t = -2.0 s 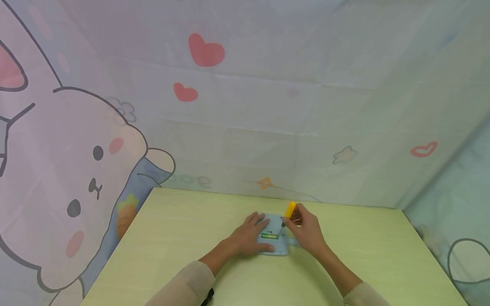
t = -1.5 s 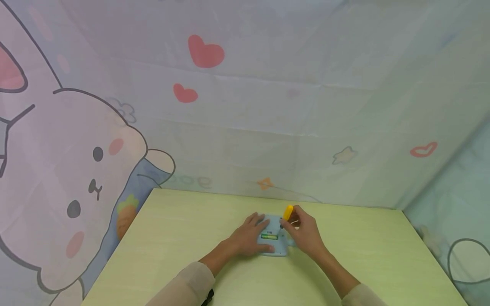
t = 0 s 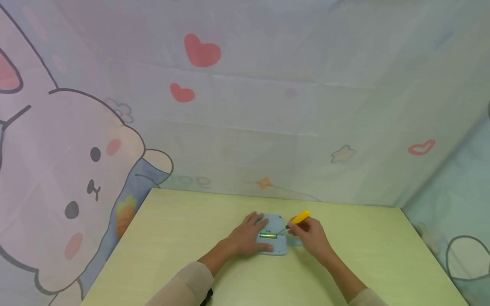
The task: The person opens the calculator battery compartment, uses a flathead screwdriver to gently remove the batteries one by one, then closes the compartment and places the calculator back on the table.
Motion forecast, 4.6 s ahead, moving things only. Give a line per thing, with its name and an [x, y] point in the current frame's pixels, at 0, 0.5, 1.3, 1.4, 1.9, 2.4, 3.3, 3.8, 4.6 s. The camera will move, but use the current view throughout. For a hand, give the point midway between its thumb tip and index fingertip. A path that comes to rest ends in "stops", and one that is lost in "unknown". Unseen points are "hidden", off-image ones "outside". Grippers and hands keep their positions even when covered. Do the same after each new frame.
yellow-handled screwdriver: [293, 223] [294, 223] [291, 222] [294, 222] [294, 222] [292, 217] [302, 214] [308, 215] [314, 217]
right hand: [285, 219] [285, 220] [283, 219] [284, 218] [285, 218] [284, 213] [297, 208] [302, 211] [308, 212]

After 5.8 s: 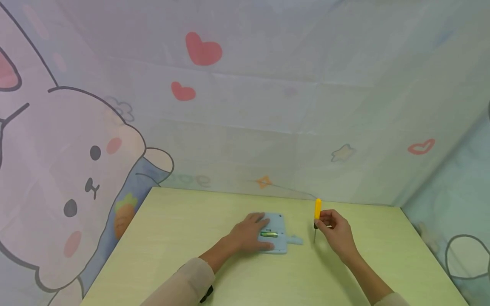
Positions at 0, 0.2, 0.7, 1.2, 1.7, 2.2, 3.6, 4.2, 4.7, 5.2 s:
yellow-handled screwdriver: [316, 220] [317, 222] [317, 226] [318, 230] [319, 233] [322, 236] stops
right hand: [310, 214] [311, 215] [311, 219] [312, 223] [312, 226] [315, 228] [314, 232] [314, 232] [316, 230] [310, 225]

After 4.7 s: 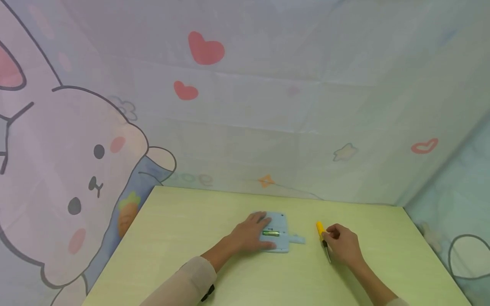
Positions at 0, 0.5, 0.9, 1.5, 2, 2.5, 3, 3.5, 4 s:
right hand: [318, 229] [312, 224] [305, 224] [296, 227] [290, 227] [284, 227] [280, 228] [275, 228] [273, 229]

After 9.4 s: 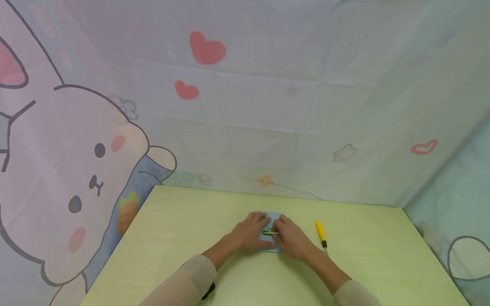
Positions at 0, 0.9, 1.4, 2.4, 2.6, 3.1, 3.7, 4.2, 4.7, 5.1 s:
green battery: [271, 232] [272, 233] [276, 234] [284, 234] [286, 234] [289, 234] [291, 234] [296, 234] [298, 236] [299, 239]
right hand: [270, 229] [271, 230] [275, 231] [283, 231] [284, 230] [286, 230] [289, 231] [292, 231] [296, 233] [297, 235]

